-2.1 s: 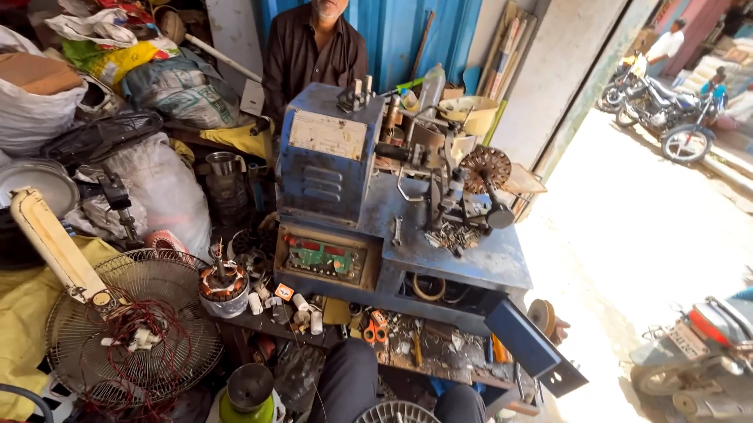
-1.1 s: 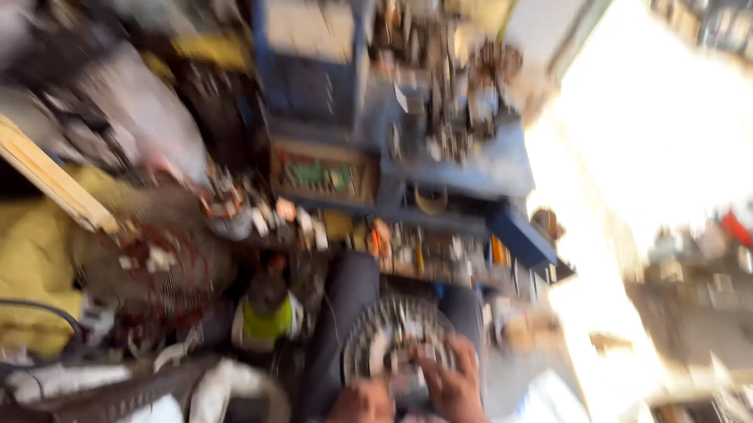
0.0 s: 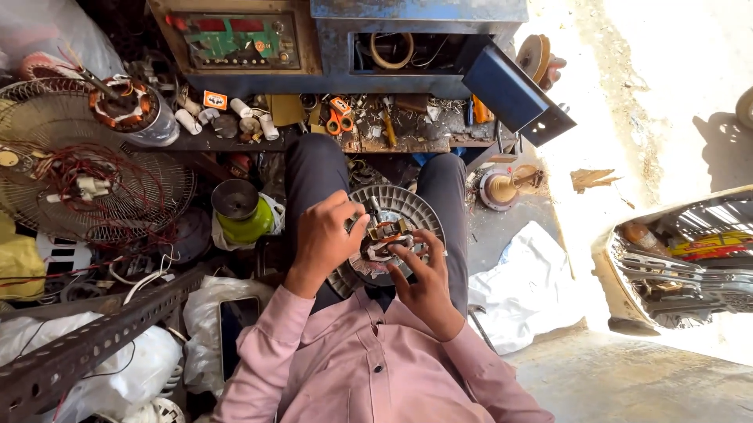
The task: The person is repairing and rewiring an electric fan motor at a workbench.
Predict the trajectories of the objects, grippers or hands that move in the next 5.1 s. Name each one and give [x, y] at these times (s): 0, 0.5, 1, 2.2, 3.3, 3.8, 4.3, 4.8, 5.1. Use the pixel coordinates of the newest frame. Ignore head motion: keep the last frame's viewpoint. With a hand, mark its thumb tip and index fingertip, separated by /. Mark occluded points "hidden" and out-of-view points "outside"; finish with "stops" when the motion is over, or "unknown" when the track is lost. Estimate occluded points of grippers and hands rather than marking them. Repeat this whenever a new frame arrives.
left hand: [367, 216]/[361, 213] [374, 222]/[367, 220] [377, 218]/[370, 217] [381, 216]/[373, 214] [376, 214]/[373, 209] [378, 215]/[373, 211] [381, 219]/[378, 213] [376, 220]/[372, 216] [373, 217]/[368, 214]
right hand: [391, 266]/[393, 246] [388, 275]/[391, 251] [399, 276]/[394, 253] [395, 224]/[384, 223] [394, 217]/[387, 217] [395, 223]/[388, 225] [403, 225]/[390, 227] [400, 225]/[387, 226] [393, 222]/[387, 226]

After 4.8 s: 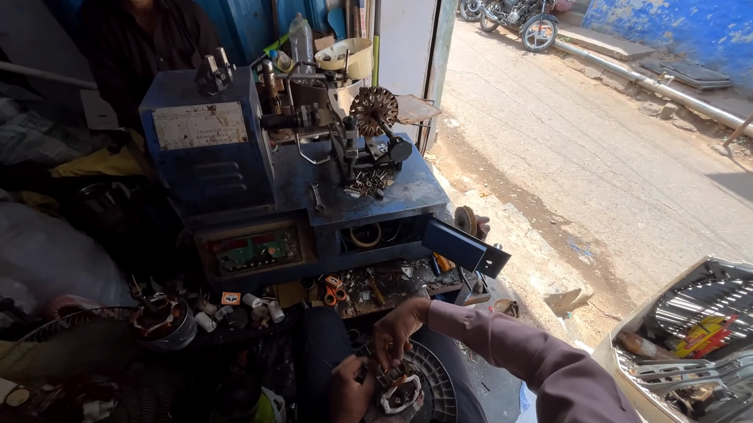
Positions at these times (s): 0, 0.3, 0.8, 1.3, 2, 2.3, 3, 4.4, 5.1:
small motor stator with copper windings: [398, 387] [390, 384] [386, 384] [379, 382] [378, 383] [382, 382] [388, 388] [386, 380] [391, 389]
thin copper wire: hidden hidden [325, 365] [323, 369] [319, 369] [318, 368] hidden [387, 349] [307, 362]
left hand: [374, 366]/[370, 364] [370, 361]/[365, 361] [368, 363]/[361, 363] [365, 363]/[358, 363] [363, 363]/[357, 363] [363, 364]/[356, 363] [363, 362]/[355, 365] [354, 347]/[343, 346] [390, 373]/[381, 370]
right hand: [397, 366]/[386, 371] [390, 364]/[385, 371] [389, 362]/[386, 362] [394, 364]/[389, 351] [385, 388]/[381, 378] [405, 368]/[401, 351] [415, 370]/[401, 368] [427, 343]/[424, 338] [377, 362]/[374, 361]

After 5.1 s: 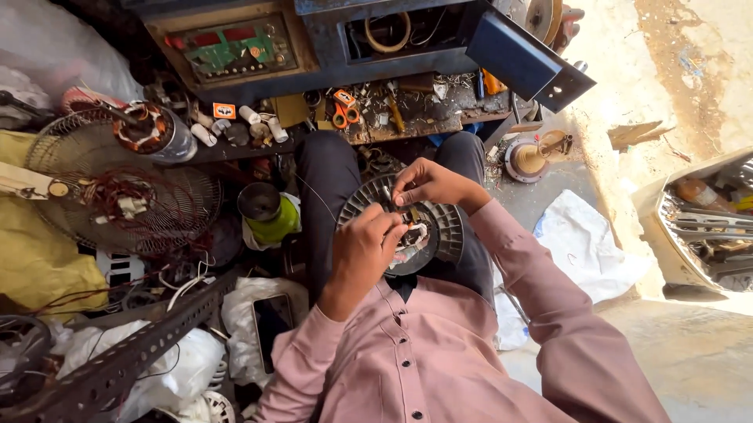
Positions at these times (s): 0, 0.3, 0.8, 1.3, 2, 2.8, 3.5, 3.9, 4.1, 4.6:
small motor stator with copper windings: [408, 233] [405, 227] [407, 241] [405, 234] [410, 236] [412, 234] [418, 254] [420, 267] [409, 219] [414, 226]
thin copper wire: [318, 196] [323, 201] [329, 249] [320, 236] [311, 206] [314, 208] [305, 224] [300, 234] [309, 192] [316, 199]
left hand: [407, 225]/[397, 220] [426, 259]/[419, 223] [401, 295]/[412, 256] [402, 279]/[401, 265] [406, 277]/[404, 274] [411, 280]/[407, 280] unknown
right hand: [398, 204]/[395, 202] [400, 203]/[396, 201] [410, 223]/[406, 221] [423, 233]/[425, 217] [424, 235]/[424, 222] [416, 229]/[421, 212] [429, 246]/[429, 233] [434, 250]/[434, 236] [411, 225]/[418, 204] [399, 242]/[420, 203]

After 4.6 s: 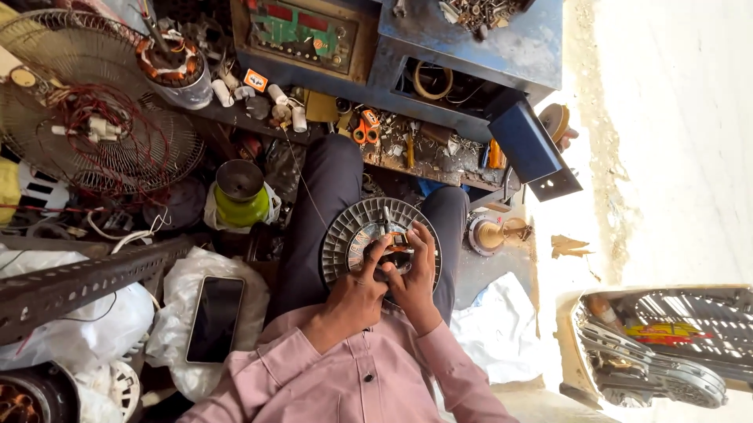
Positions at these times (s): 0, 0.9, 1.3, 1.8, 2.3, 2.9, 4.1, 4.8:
thin copper wire: [311, 196] [297, 197] [275, 179] [292, 182] [308, 185] [325, 188] [386, 202] [320, 219]
left hand: [382, 293]/[385, 289] [372, 285]/[372, 284] [361, 245]/[361, 243] [377, 222]/[371, 216] [384, 208]/[375, 203] [411, 260]/[412, 246] [391, 200]/[379, 196] [385, 289]/[391, 275]
right hand: [382, 262]/[411, 232] [390, 276]/[394, 260] [389, 280]/[396, 260] [383, 283]/[394, 261] [418, 244]/[422, 244] [401, 225]/[397, 223] [387, 213]/[388, 211] [415, 235]/[418, 224]

